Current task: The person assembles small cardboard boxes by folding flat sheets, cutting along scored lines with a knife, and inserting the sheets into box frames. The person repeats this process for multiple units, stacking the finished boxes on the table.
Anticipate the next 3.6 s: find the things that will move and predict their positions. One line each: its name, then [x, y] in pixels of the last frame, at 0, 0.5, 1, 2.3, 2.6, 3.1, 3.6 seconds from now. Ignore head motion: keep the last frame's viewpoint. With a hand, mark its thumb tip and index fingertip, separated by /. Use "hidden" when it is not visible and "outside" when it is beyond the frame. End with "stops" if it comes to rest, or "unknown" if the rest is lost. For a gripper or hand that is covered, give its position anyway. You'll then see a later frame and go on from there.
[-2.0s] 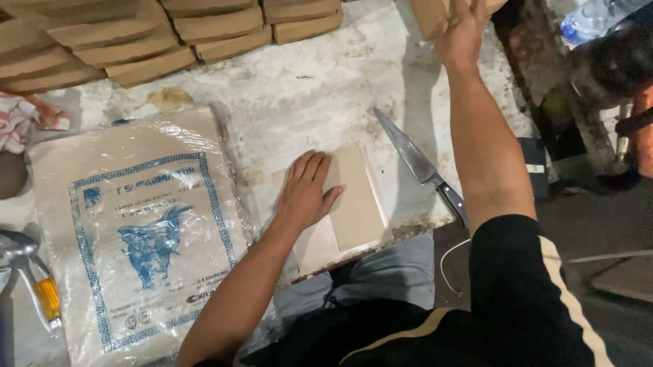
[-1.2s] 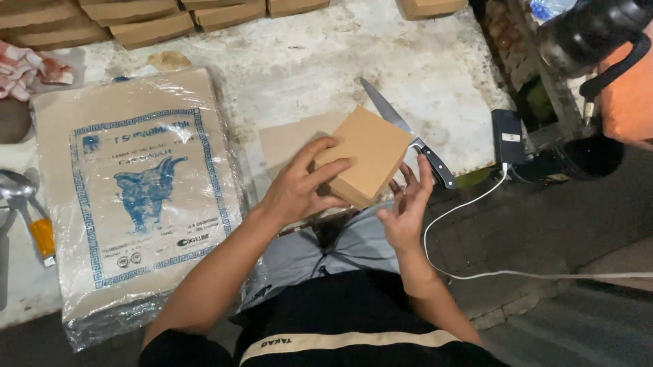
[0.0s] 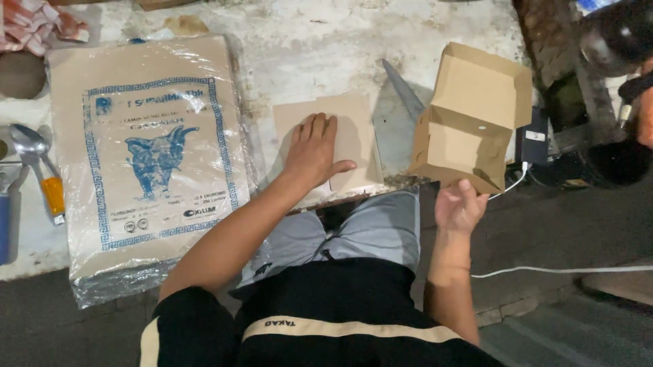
brown cardboard clamshell box: [471, 122] [446, 133] [359, 124] [341, 114] [340, 115] [343, 112] [344, 119]
small brown paper liner: [352, 141] [359, 131] [325, 84] [347, 150] [342, 151] [344, 148] [346, 147]
left hand: [352, 165]/[332, 119] [344, 153]/[344, 111] [313, 106]/[374, 90] [336, 190]/[322, 168] [322, 188]/[313, 170] [334, 173]/[321, 148] [303, 103]/[301, 69]
right hand: [464, 173]/[484, 158] [442, 185]/[479, 164] [369, 173]/[399, 149] [374, 159]/[390, 128] [364, 154]/[374, 153] [368, 162]/[378, 137] [372, 171]/[408, 139]

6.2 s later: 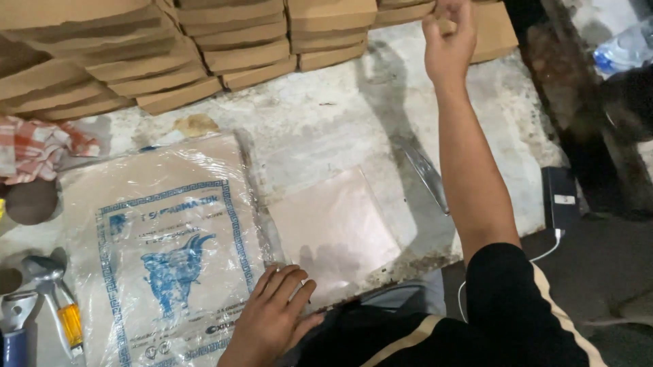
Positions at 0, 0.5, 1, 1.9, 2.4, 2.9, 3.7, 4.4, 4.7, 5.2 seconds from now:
brown cardboard clamshell box: [491, 33] [486, 42] [480, 66] [465, 124] hidden hidden hidden hidden hidden hidden
glossy brown paper sheet: [333, 232] [333, 232] [333, 232] [356, 235] [356, 225] [356, 234] [359, 246] [367, 245] [359, 244] [361, 246]
left hand: [324, 314]/[314, 287] [336, 312]/[338, 290] [329, 295]/[325, 281] [301, 269]/[309, 263] [331, 245]/[306, 194] [328, 279]/[335, 253] [333, 286]/[332, 277] [362, 275]/[365, 244] [363, 276]/[365, 243] [363, 282]/[357, 238]
right hand: [434, 17]/[440, 7] [448, 75]/[467, 63] unknown

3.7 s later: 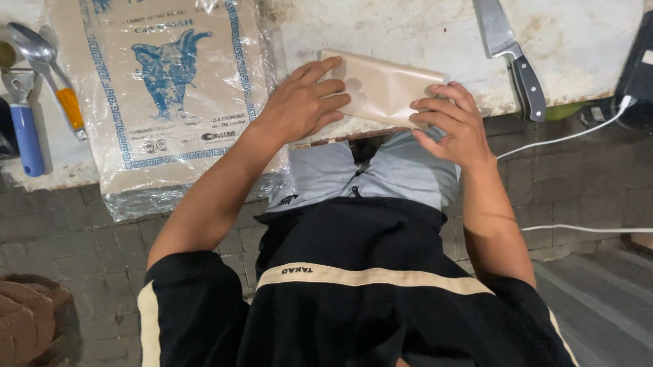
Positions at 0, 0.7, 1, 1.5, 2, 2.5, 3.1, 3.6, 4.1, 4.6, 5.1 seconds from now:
black-handled kitchen knife: [504, 43] [504, 43] [504, 43] [504, 43] [504, 43] [501, 44] [469, 190] [446, 172] [423, 140] [423, 132] [430, 136]
glossy brown paper sheet: [380, 90] [390, 90] [381, 88] [386, 90] [371, 65] [363, 53] [365, 51] [378, 61] [376, 52] [387, 47] [391, 46]
left hand: [342, 115]/[343, 105] [377, 110]/[388, 74] [378, 108]/[388, 73] [376, 113]/[380, 67] [350, 104]/[348, 47] [384, 95]/[395, 54] [381, 100]/[380, 101] [386, 113]/[396, 114] [425, 112]/[422, 57] [426, 114]/[434, 61] [432, 125]/[440, 64]
right hand: [412, 125]/[414, 120] [411, 126]/[414, 119] [402, 108]/[408, 78] [396, 113]/[406, 69] [423, 123]/[442, 83] [512, 92]/[536, 63] [473, 213]/[479, 193] [455, 206]/[454, 189] [423, 186]/[426, 157] [421, 174]/[426, 148] [428, 178]/[433, 152]

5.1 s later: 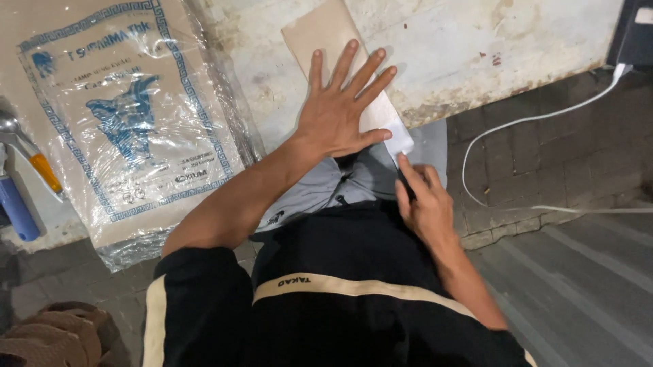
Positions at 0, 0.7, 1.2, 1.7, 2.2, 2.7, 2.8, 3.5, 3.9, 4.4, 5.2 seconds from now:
brown cardboard clamshell box: hidden hidden hidden hidden hidden outside outside outside [406, 32] [405, 86] [379, 52]
black-handled kitchen knife: [399, 143] [407, 172] [401, 136] [404, 132] [454, 120] outside outside outside stops
glossy brown paper sheet: [337, 61] [363, 116] [366, 108] [363, 112] [366, 113] [355, 104] [358, 103] [315, 41] outside outside outside
brown paper half-sheet: hidden hidden hidden hidden hidden hidden hidden [295, 61] [272, 44] stops
left hand: [394, 137]/[395, 70] [388, 113]/[379, 53] [384, 116]/[371, 51] [385, 117]/[370, 50] [376, 119]/[364, 50] [341, 89]/[325, 27] [341, 89]/[319, 25] [256, 3]/outside [373, 129]/[385, 26] [388, 95]/[377, 55] outside
right hand: [404, 185]/[403, 160] [405, 211]/[408, 186] [394, 185]/[399, 158] [399, 173]/[402, 143] [439, 161]/[450, 130] [468, 0]/outside outside outside [407, 74]/[418, 41] [409, 111]/[465, 66] [412, 116]/[439, 78]

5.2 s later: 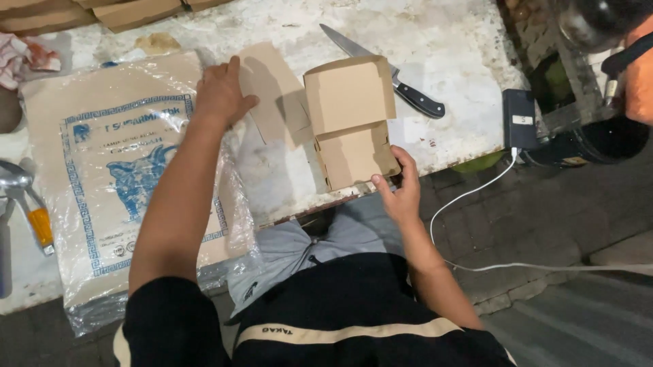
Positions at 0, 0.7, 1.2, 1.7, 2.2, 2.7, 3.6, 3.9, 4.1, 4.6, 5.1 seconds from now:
brown cardboard clamshell box: [352, 124] [349, 125] [352, 123] [352, 122] [350, 110] [350, 110] [351, 119] [350, 122] [351, 119] [359, 152] [354, 151]
glossy brown paper sheet: [271, 90] [268, 90] [270, 77] [315, 102] [375, 135] [363, 151] [351, 154] [354, 156] [354, 156] hidden hidden
left hand: [256, 97]/[234, 58] [247, 87]/[244, 72] [257, 73]/[245, 42] unknown
right hand: [378, 174]/[394, 149] [376, 177]/[393, 150] [377, 178]/[393, 151] [378, 176]/[393, 149] [424, 154]/[428, 124] [396, 155]/[412, 135] [373, 159]/[381, 154] [378, 182]/[405, 140] [375, 181]/[411, 147] [381, 179]/[427, 147] [392, 176]/[396, 154]

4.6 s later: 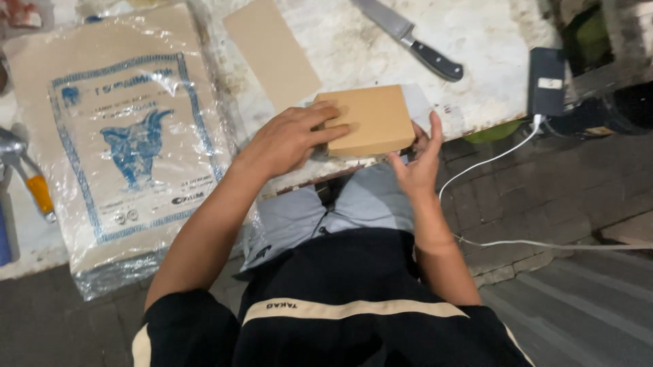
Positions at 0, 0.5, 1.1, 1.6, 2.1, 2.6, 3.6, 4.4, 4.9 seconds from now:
brown cardboard clamshell box: [365, 121] [360, 120] outside hidden hidden hidden hidden hidden hidden
left hand: [316, 141]/[344, 130] [336, 154]/[344, 139] [262, 141]/[241, 113] [222, 234]/[194, 205] [211, 233]/[204, 218] [276, 102]/[258, 51] [287, 93]/[269, 57] [349, 154]/[360, 132] [358, 144]/[366, 116]
right hand: [388, 151]/[440, 115] [401, 148]/[405, 123] outside outside [309, 39]/[306, 17] outside outside [379, 168]/[393, 152] [389, 142]/[423, 113]

